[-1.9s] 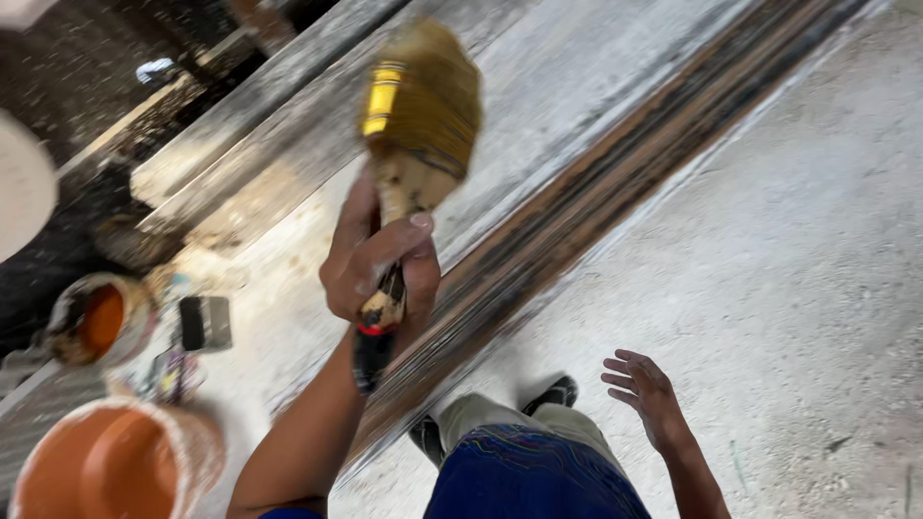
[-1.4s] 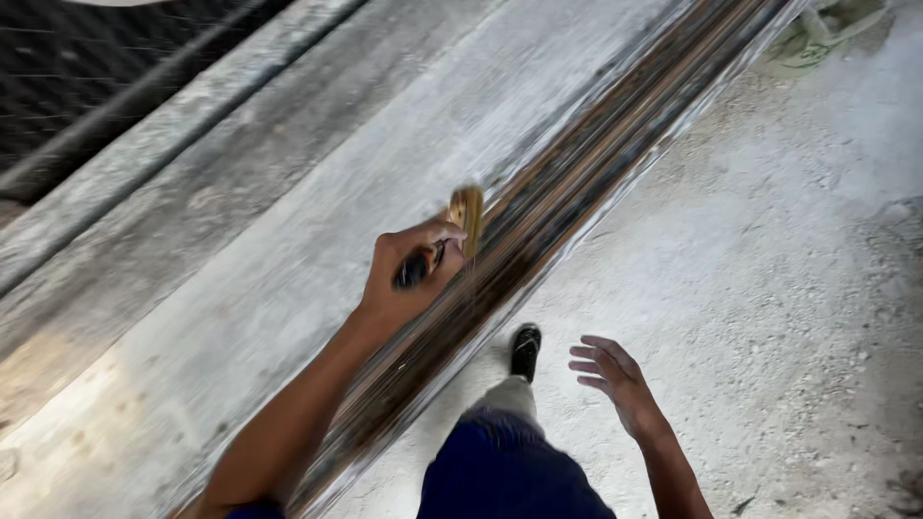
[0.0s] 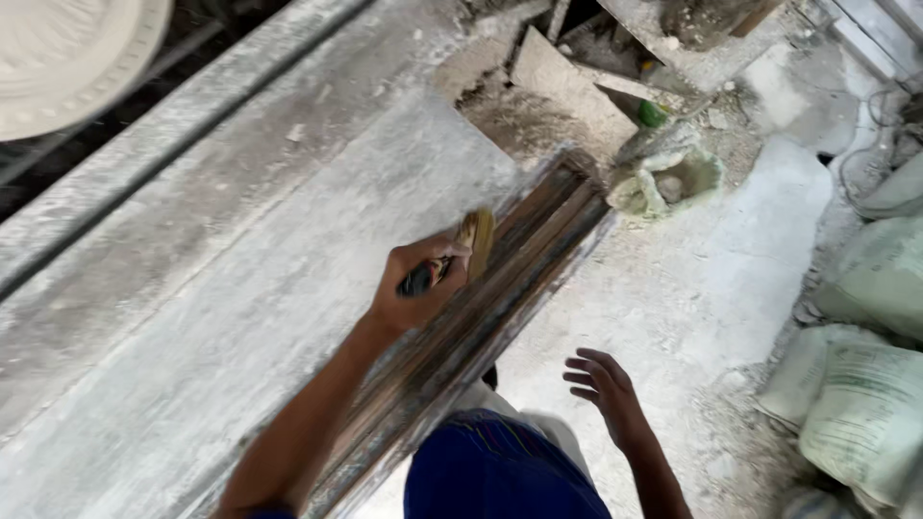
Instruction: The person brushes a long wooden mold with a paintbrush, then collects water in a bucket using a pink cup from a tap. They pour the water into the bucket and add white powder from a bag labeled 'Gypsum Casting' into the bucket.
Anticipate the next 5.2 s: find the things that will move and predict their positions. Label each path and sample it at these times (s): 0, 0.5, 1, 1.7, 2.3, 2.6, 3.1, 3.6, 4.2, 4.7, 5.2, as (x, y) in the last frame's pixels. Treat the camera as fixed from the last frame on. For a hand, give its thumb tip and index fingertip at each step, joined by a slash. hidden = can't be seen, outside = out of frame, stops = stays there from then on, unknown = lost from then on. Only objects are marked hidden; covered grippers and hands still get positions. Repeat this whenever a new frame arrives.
paintbrush with black-tipped wooden handle: (456, 255) (570, 187) (603, 171) (452, 336) (284, 512) outside outside outside outside outside outside
left hand: (461, 251)/(462, 228) (575, 203)/(579, 182) (618, 184)/(616, 166) (462, 346)/(459, 338) outside/(295, 493) outside outside outside outside outside outside
right hand: (596, 365)/(581, 354) (638, 304)/(619, 298) (690, 299)/(668, 294) (557, 368)/(539, 362) outside outside outside outside outside outside outside

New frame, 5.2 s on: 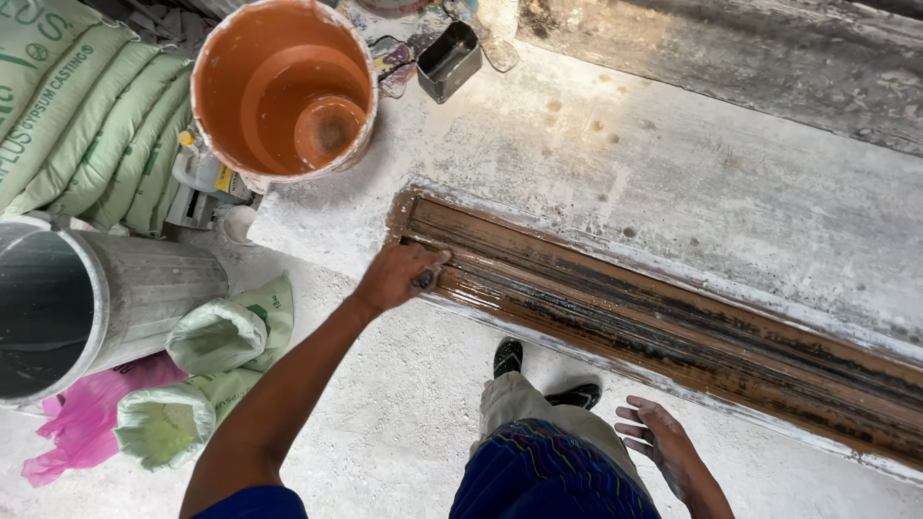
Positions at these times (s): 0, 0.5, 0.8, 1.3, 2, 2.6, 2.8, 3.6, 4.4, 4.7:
paintbrush with black-tipped wooden handle: (428, 268) (627, 346) (817, 412) outside outside outside outside outside outside outside
left hand: (441, 281)/(450, 253) (619, 354)/(650, 334) (800, 413)/(843, 401) outside outside outside outside outside outside outside
right hand: (645, 405)/(628, 403) (705, 457)/(684, 444) outside/(810, 516) outside outside outside outside outside outside outside

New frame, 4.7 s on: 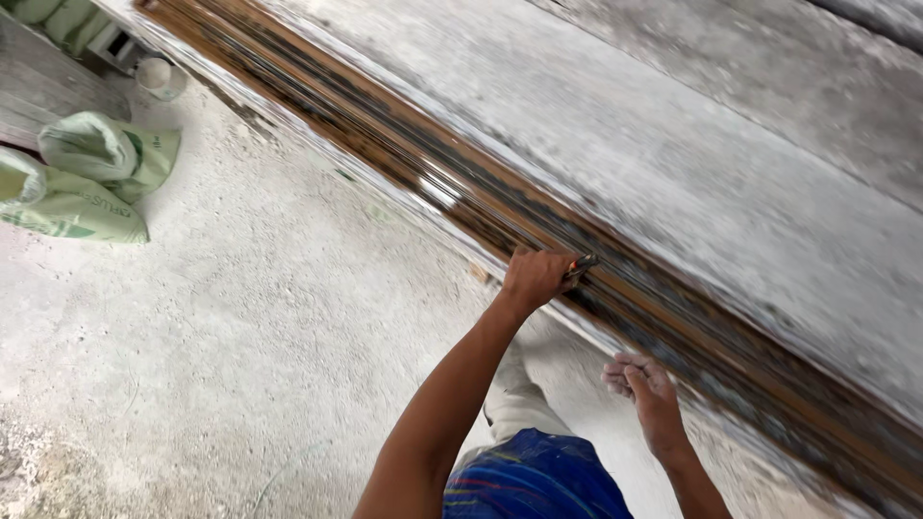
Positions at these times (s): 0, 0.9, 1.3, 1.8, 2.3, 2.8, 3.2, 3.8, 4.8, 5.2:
paintbrush with black-tipped wooden handle: (574, 270) (244, 55) outside outside outside (266, 19) (413, 115) (631, 250) outside outside
left hand: (576, 282)/(578, 261) (239, 65)/(248, 42) outside outside outside (255, 25)/(273, 26) (403, 126)/(396, 119) (631, 266)/(616, 257) outside outside
right hand: (631, 367)/(618, 359) (404, 124)/(410, 136) (276, 81)/(287, 92) (273, 81)/(285, 87) (261, 76)/(277, 85) (285, 150)/(299, 158) (372, 279)/(382, 278) (565, 423)/(575, 414) outside outside

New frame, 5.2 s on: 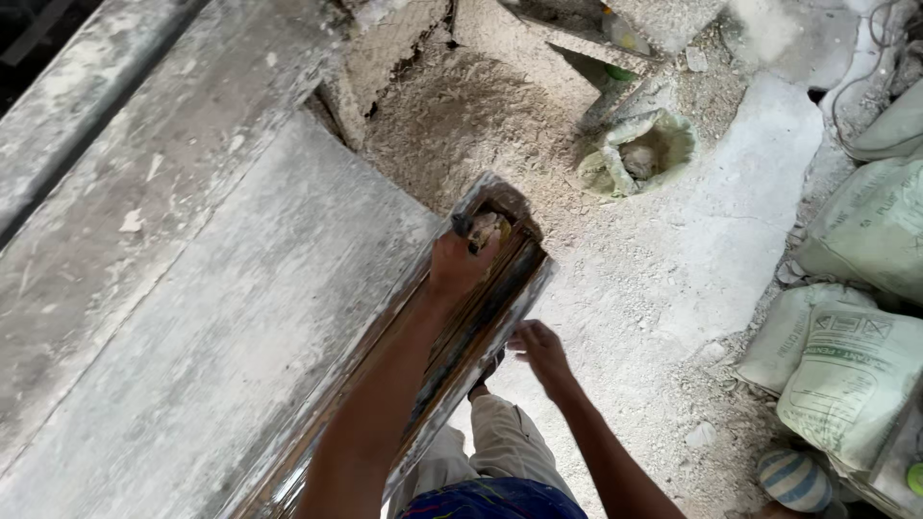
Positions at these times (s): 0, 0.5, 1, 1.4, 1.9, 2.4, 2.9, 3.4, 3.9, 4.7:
paintbrush with black-tipped wooden handle: (480, 231) (509, 196) (500, 204) (472, 251) (258, 516) outside outside outside outside outside
left hand: (498, 237)/(477, 247) (524, 208)/(527, 185) (492, 195)/(510, 163) (473, 263)/(459, 232) outside/(247, 504) outside outside outside outside outside
right hand: (521, 322)/(513, 331) (516, 322)/(507, 335) (517, 319)/(507, 327) (543, 312)/(536, 313) (502, 391)/(512, 382) outside outside outside outside outside

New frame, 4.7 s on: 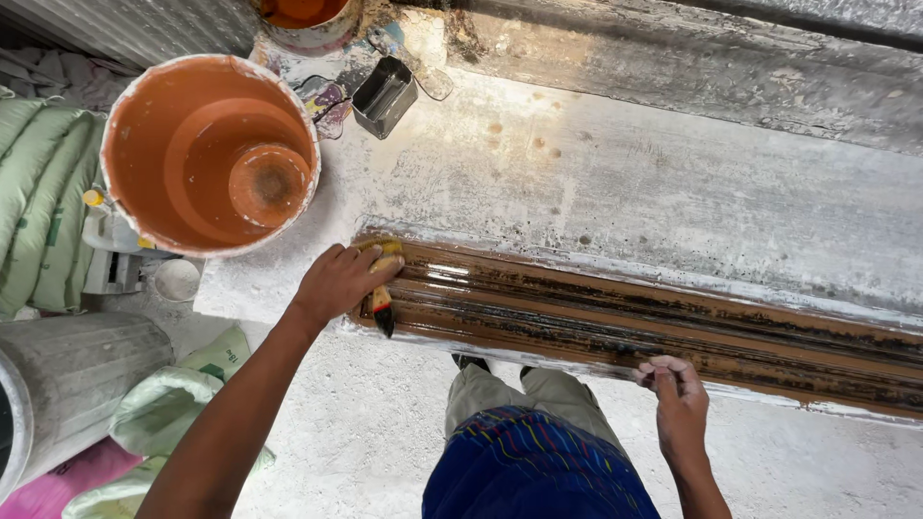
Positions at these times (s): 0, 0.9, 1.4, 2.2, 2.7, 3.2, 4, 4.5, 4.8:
paintbrush with black-tipped wooden handle: (381, 285) (707, 339) (916, 373) outside outside outside outside outside outside
left hand: (368, 274)/(396, 261) (699, 326)/(730, 321) (911, 357)/outside outside outside outside outside outside outside
right hand: (660, 366)/(652, 364) (786, 477)/(774, 466) outside outside outside outside outside outside outside

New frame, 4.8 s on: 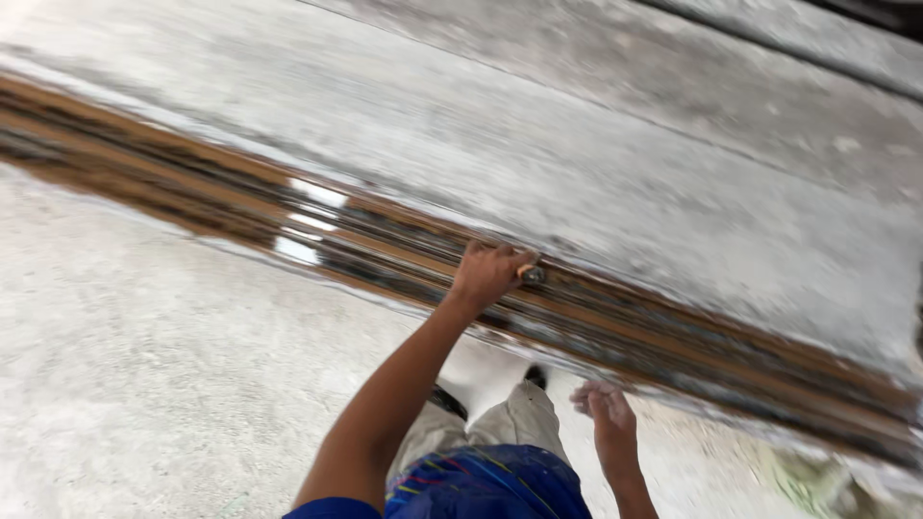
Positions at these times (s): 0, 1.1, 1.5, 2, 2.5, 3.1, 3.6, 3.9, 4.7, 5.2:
paintbrush with black-tipped wooden handle: (526, 271) outside outside outside (157, 133) (491, 238) (794, 354) (914, 392) (755, 337) (476, 250)
left hand: (522, 279)/(533, 253) outside outside outside (159, 143)/(169, 135) (496, 254)/(501, 236) (805, 359)/(811, 339) outside/(918, 385) (758, 354)/(754, 337) (479, 258)/(467, 253)
right hand: (594, 394)/(585, 387) (133, 184)/(146, 197) (11, 155)/(29, 165) (24, 197)/(38, 206) (190, 296)/(198, 295) (471, 414)/(473, 402) (651, 442)/(646, 433) (653, 446)/(650, 436) (657, 513)/(656, 499) (527, 419)/(523, 409)

